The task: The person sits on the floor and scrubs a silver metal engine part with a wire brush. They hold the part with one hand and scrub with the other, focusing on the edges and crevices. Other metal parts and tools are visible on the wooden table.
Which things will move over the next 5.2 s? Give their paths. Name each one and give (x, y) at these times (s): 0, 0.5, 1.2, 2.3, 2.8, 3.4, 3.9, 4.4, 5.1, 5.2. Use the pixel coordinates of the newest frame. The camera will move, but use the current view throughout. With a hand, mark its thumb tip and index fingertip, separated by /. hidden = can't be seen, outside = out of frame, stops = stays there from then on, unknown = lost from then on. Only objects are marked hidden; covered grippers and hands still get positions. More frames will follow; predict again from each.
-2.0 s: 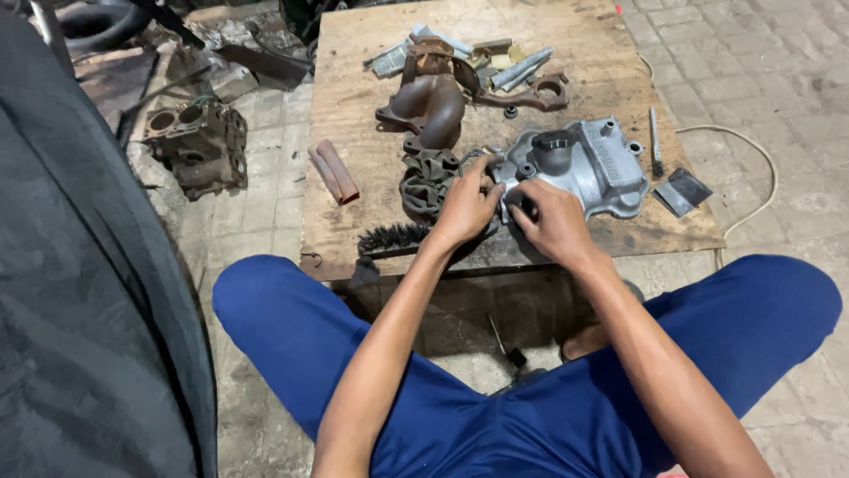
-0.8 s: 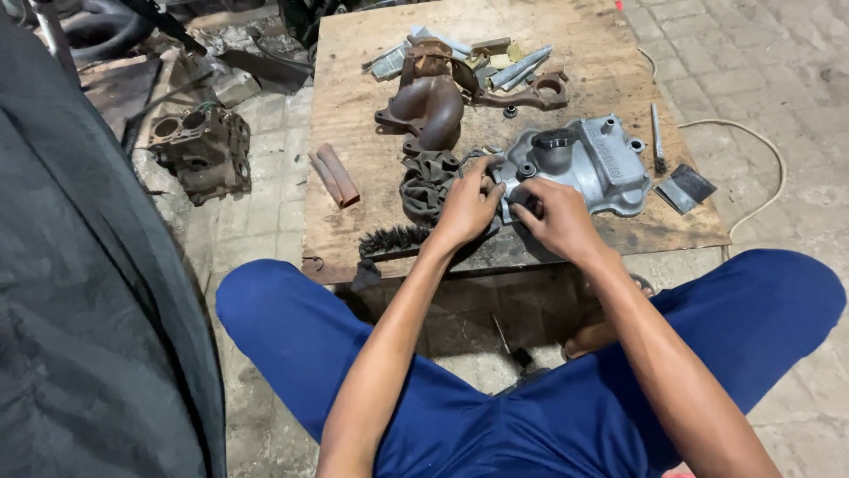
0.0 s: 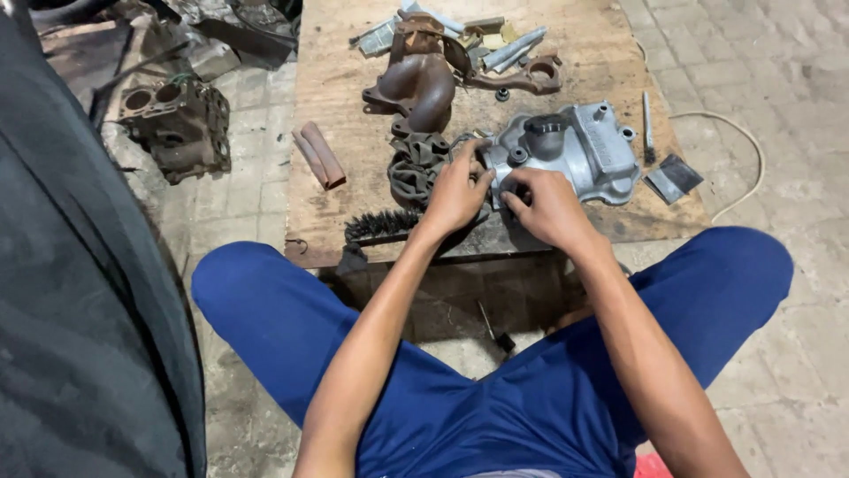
left hand: (492, 174)/(491, 146) (494, 174)/(492, 143) (488, 178)/(487, 145) (488, 180)/(487, 151) (489, 180)/(488, 150) (485, 179)/(492, 149) (482, 176)/(492, 147) (481, 178)/(492, 151) (469, 175)/(490, 148) (469, 175)/(490, 148)
right hand: (510, 197)/(507, 190) (519, 187)/(514, 175) (508, 201)/(506, 186) (504, 202)/(504, 185) (523, 209)/(524, 198) (505, 192)/(515, 183) (499, 187)/(513, 179) (499, 192)/(508, 181) stops

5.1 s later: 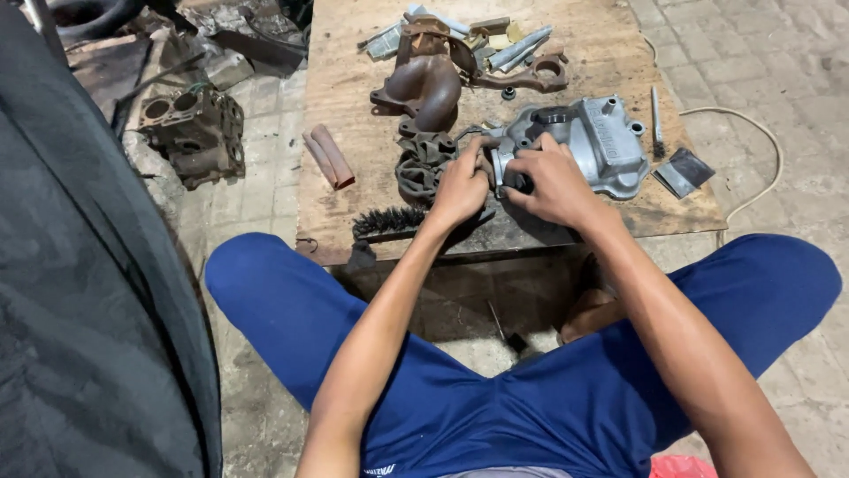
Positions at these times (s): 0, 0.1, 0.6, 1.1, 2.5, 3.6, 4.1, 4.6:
left hand: (475, 171)/(496, 143) (475, 171)/(496, 143) (477, 174)/(497, 143) (479, 172)/(501, 143) (490, 177)/(503, 145) (494, 164)/(503, 147) stops

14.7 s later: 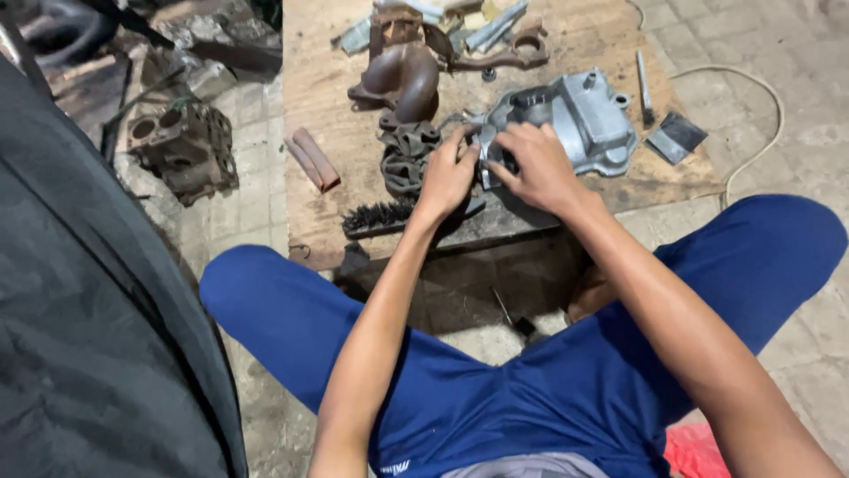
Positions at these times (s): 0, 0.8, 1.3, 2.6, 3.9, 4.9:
silver metal valve cover: (554, 126) (552, 128) (549, 128) (554, 144) stops
small dark folded sandpaper piece: (496, 154) (492, 156) (491, 166) (539, 117) (493, 152) (492, 159)
left hand: (476, 147)/(480, 128) (475, 150)/(476, 129) (476, 149)/(479, 128) (473, 153)/(479, 124) (470, 160)/(461, 132) (472, 160)/(467, 131)
right hand: (491, 171)/(498, 151) (488, 169)/(494, 153) (491, 181)/(494, 167) (537, 120)/(541, 100) (484, 161)/(490, 153) (488, 170)/(495, 165)

